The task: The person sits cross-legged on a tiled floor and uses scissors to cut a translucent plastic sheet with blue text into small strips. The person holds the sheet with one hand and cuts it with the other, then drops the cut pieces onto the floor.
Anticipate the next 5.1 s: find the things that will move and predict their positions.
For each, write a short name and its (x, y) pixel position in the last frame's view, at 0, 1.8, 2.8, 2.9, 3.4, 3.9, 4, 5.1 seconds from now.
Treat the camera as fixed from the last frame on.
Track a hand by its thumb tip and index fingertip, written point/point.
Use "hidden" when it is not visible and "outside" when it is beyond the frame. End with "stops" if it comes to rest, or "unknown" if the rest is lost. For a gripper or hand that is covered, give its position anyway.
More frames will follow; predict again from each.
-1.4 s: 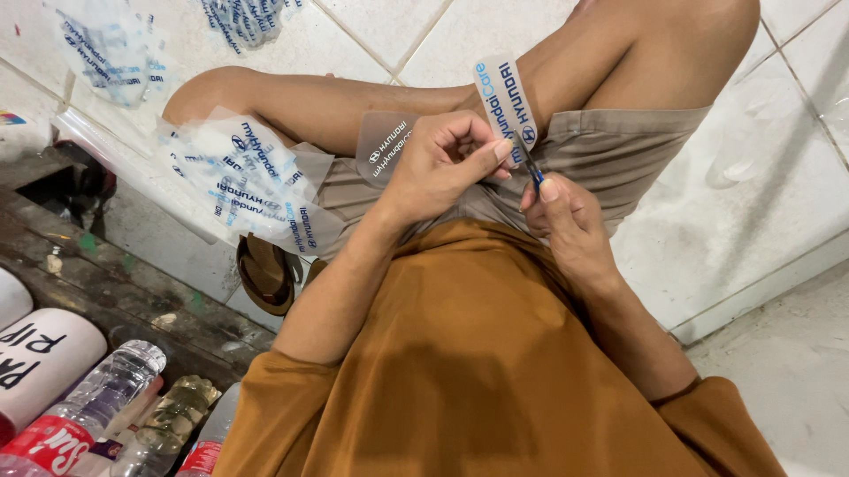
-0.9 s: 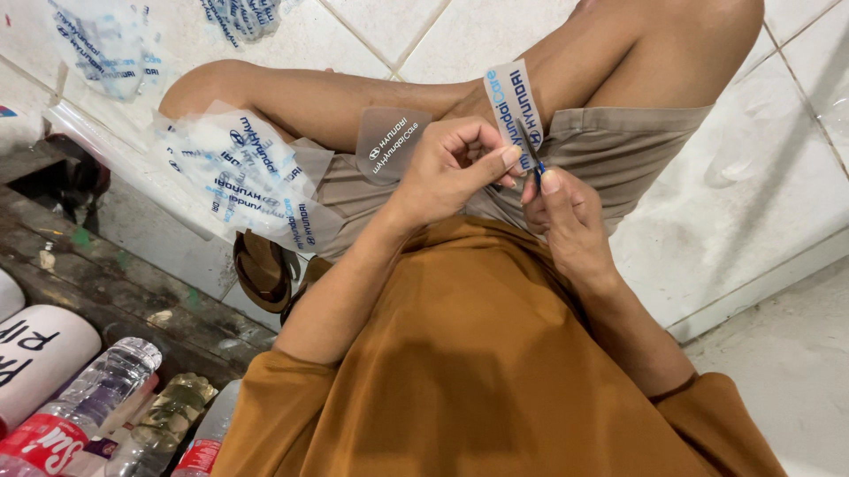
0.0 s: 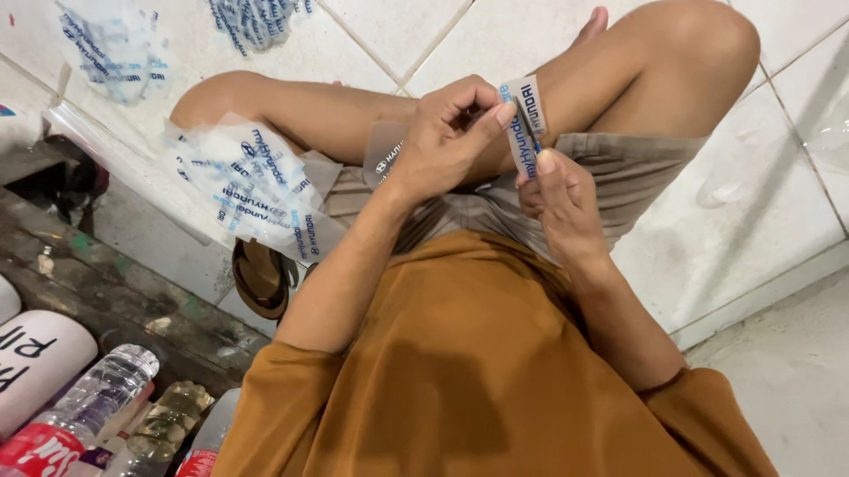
blue-handled thread scissors: (533, 139) outside (531, 92) (531, 93) (577, 113) (540, 152) (538, 153) (626, 156)
translucent sheet with blue Hyundai text: (386, 152) (386, 152) (441, 135) (444, 126) (474, 139) (469, 96) (478, 97) (597, 113)
right hand: (547, 151)/(525, 185) outside (500, 123)/(490, 114) (505, 122)/(495, 114) (543, 129)/(545, 129) (557, 161)/(509, 170) (552, 161)/(507, 172) (642, 174)/(582, 183)

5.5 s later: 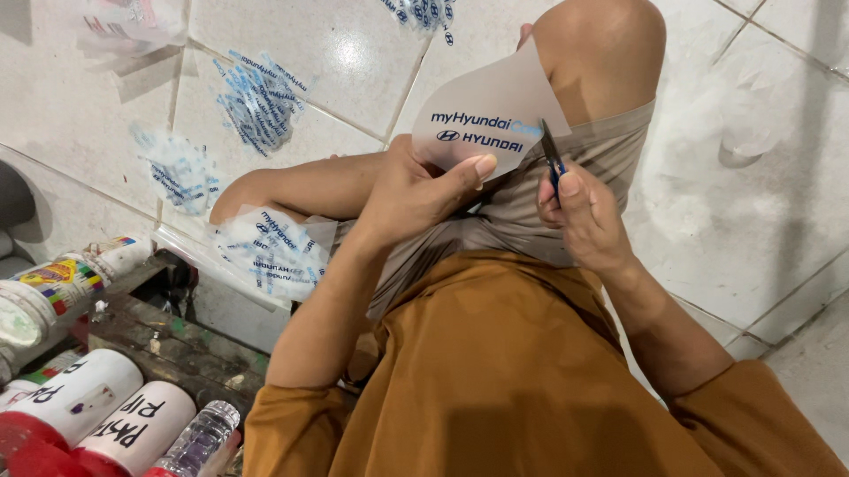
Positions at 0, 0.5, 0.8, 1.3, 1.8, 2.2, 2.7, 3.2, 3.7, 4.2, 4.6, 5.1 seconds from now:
blue-handled thread scissors: (553, 159) (556, 166) (559, 174) (550, 174) (566, 181) (617, 183) (685, 188) (721, 111) (607, 160) (584, 168) (590, 170) (595, 179)
translucent sheet with blue Hyundai text: (488, 122) (498, 123) (512, 131) (508, 125) (541, 151) (602, 173) (629, 223) (609, 166) (528, 126) (531, 130) (537, 131) (544, 139)
left hand: (495, 162)/(491, 171) (481, 172)/(479, 181) (488, 174)/(484, 184) (511, 163)/(500, 173) (546, 184)/(539, 190) (609, 213)/(603, 211) (621, 257)/(621, 262) (584, 211)/(611, 185) (560, 138)/(564, 137) (561, 142)/(561, 129) (563, 151)/(563, 137) (572, 169)/(575, 173)
right hand: (570, 171)/(538, 196) (576, 180)/(548, 206) (580, 183)/(555, 211) (569, 184)/(548, 214) (583, 192)/(558, 222) (632, 200)/(606, 235) (700, 206)/(654, 223) (658, 138)/(661, 147) (630, 160)/(568, 172) (601, 174)/(555, 193) (609, 178)/(569, 201) (615, 189)/(581, 216)

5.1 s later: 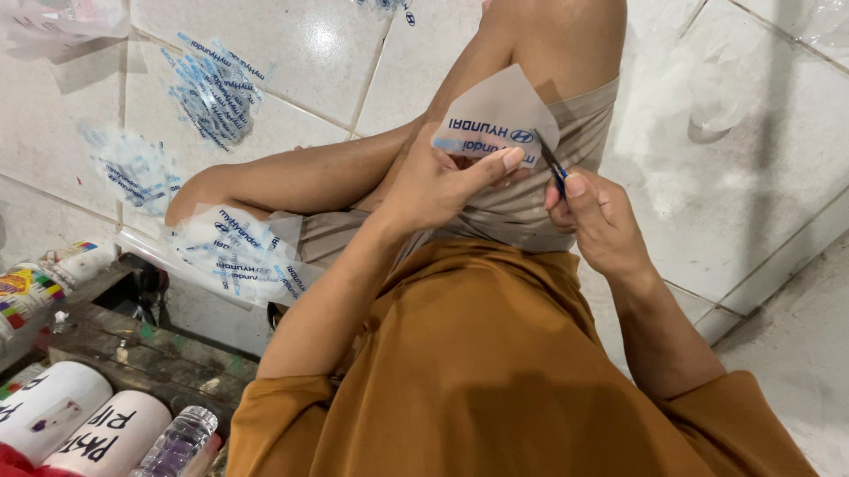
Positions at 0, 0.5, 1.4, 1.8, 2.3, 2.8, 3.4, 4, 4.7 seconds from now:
blue-handled thread scissors: (554, 164) (550, 174) (571, 189) (611, 195) (572, 200) (502, 173) (461, 188) (463, 179) (458, 178)
translucent sheet with blue Hyundai text: (494, 126) (499, 137) (553, 164) (600, 208) (533, 204) (429, 140) (410, 128) (412, 130) (418, 145)
left hand: (524, 156)/(527, 160) (512, 175)/(514, 185) (558, 206)/(556, 211) (600, 244)/(595, 248) (536, 238)/(535, 240) (426, 170)/(431, 168) (409, 155)/(416, 154) (415, 159)/(421, 159) (420, 176)/(424, 179)
right hand: (575, 173)/(543, 202) (575, 178)/(547, 213) (594, 192)/(563, 224) (632, 205)/(596, 238) (546, 196)/(551, 202) (516, 160)/(481, 183) (476, 186)/(457, 217) (480, 184)/(464, 215) (472, 179)/(457, 213)

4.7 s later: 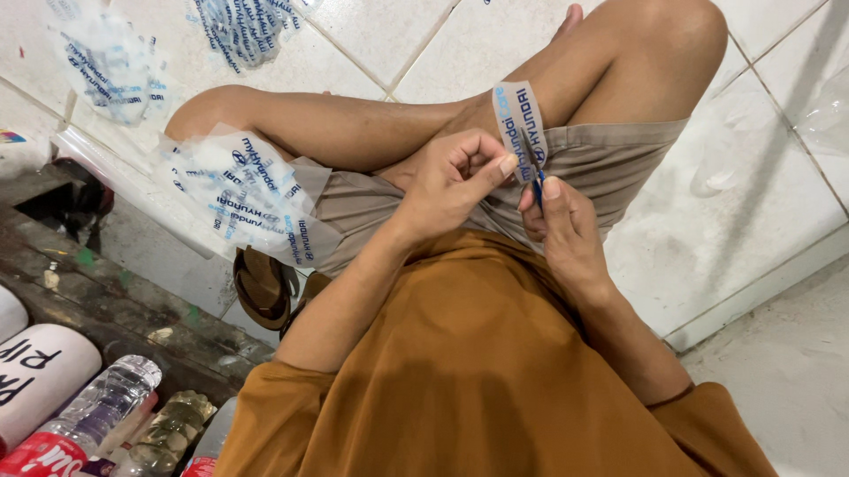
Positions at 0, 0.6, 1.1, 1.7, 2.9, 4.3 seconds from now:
blue-handled thread scissors: (536, 172) (531, 159) (521, 143) (491, 69) outside outside
translucent sheet with blue Hyundai text: (520, 129) (516, 137) (506, 123) (483, 65) outside hidden
left hand: (512, 160)/(514, 164) (514, 170)/(514, 169) (490, 110)/(488, 127) (470, 48)/(466, 67) outside (105, 123)/(117, 114)
right hand: (554, 177)/(519, 207) (548, 172)/(516, 204) (538, 151)/(507, 186) (513, 75)/(480, 120) outside outside

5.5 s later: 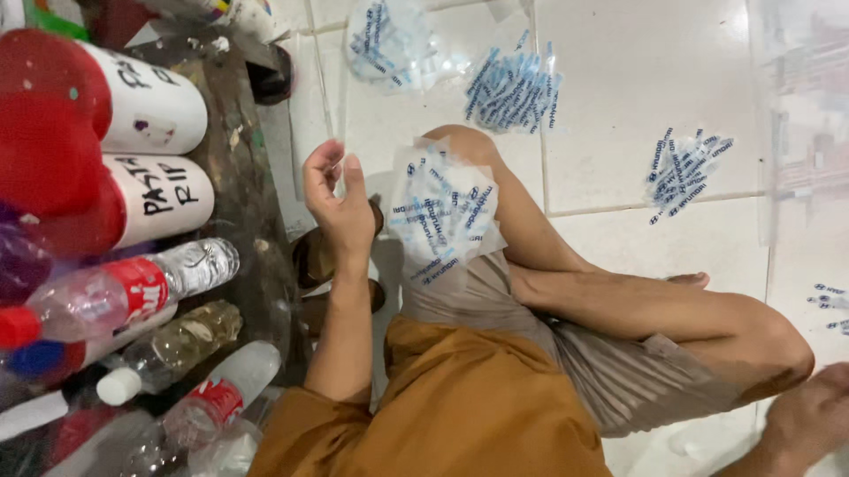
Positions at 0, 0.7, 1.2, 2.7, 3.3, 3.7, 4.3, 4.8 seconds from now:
blue-handled thread scissors: hidden hidden (520, 303) (773, 363) (772, 363) (766, 358) (764, 365) (740, 375)
translucent sheet with blue Hyundai text: (436, 268) (436, 268) (430, 285) (779, 281) (781, 296) (779, 306) (773, 311) (777, 334)
left hand: (349, 161)/(338, 149) (420, 282)/(391, 270) (417, 290)/(407, 281) (781, 328)/(787, 312) (802, 338)/(801, 320) (799, 352)/(797, 337) (776, 355)/(771, 341) (772, 373)/(760, 367)

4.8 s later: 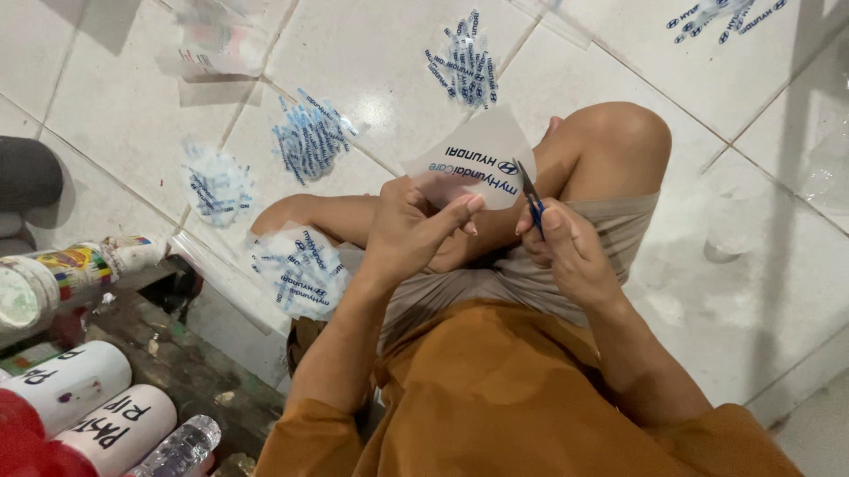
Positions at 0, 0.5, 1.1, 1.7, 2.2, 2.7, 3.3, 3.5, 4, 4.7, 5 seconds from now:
blue-handled thread scissors: (532, 199) (529, 202) (557, 216) (629, 255) (687, 260) (688, 245) (638, 234) (604, 238) (608, 232) (613, 235) (616, 246)
translucent sheet with blue Hyundai text: (475, 162) (474, 157) (514, 168) (626, 216) (673, 259) (628, 284) (579, 199) (577, 197) (584, 206) (595, 216) (595, 221)
left hand: (482, 197)/(479, 198) (503, 175)/(492, 164) (529, 188)/(517, 189) (624, 247)/(607, 235) (671, 293)/(669, 277) (622, 312)/(630, 296) (586, 206)/(588, 224) (579, 204)/(580, 218) (585, 212)/(583, 232) (591, 222)/(583, 242) (586, 230)/(582, 242)
right hand: (554, 207)/(519, 226) (549, 209)/(516, 229) (574, 222)/(543, 242) (648, 261)/(607, 278) (701, 279)/(661, 301) (660, 247)/(663, 254) (654, 237)/(606, 238) (620, 243)/(579, 251) (622, 239)/(582, 250) (630, 246)/(595, 261) (632, 255)/(600, 270)

